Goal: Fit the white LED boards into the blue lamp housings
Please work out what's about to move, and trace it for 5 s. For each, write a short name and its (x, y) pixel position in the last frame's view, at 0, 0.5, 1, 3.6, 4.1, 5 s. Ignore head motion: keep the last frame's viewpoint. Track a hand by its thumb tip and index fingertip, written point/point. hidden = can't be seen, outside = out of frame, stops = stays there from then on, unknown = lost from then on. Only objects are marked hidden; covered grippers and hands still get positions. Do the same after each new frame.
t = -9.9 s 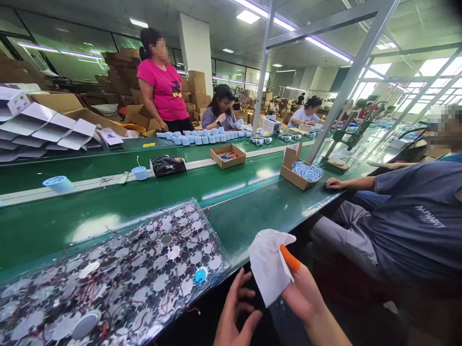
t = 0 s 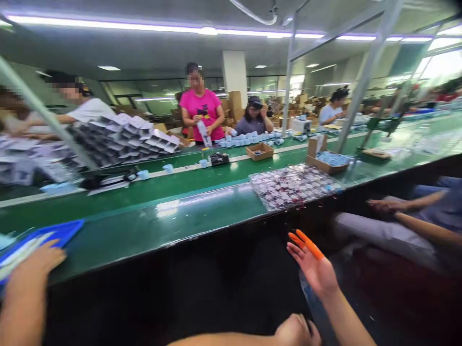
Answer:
black smartphone: hidden (295, 268) (227, 285) (169, 206) stops

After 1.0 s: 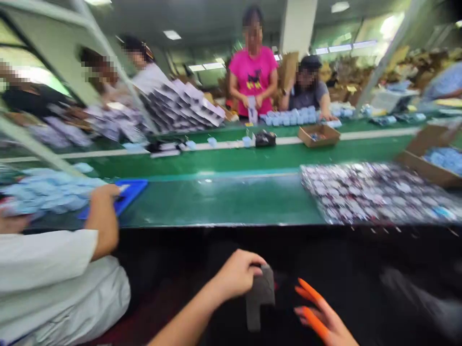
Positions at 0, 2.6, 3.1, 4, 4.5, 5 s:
black smartphone: (260, 294) (208, 188) stops
right hand: (300, 318)/(297, 292) (360, 312)/(363, 290) (441, 194)/(410, 186) (368, 200)/(333, 187) (354, 204)/(324, 190) (350, 193)/(316, 181)

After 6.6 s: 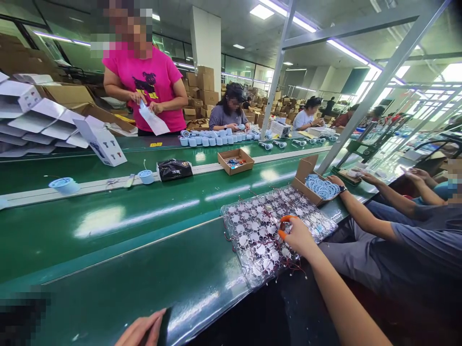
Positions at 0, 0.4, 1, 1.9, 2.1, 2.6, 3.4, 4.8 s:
round white LED board with wires: (286, 228) (270, 231) (215, 271) (187, 323) (183, 329) (172, 337) outside outside
right hand: (282, 231)/(282, 223) (260, 234)/(267, 231) (229, 270)/(207, 266) (188, 333)/(196, 297) (193, 332)/(195, 306) outside/(172, 313) outside/(176, 336) outside/(176, 343)

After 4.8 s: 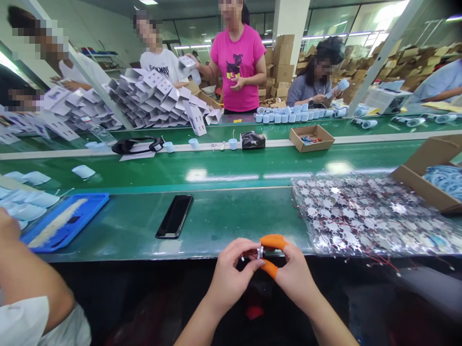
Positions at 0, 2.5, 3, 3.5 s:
round white LED board with wires: (260, 253) (259, 231) (251, 232) (252, 228)
left hand: (261, 261)/(262, 249) (256, 229)/(252, 232) (249, 231)/(247, 231) (253, 226)/(250, 229)
right hand: (259, 261)/(260, 244) (406, 257)/(408, 258) unknown

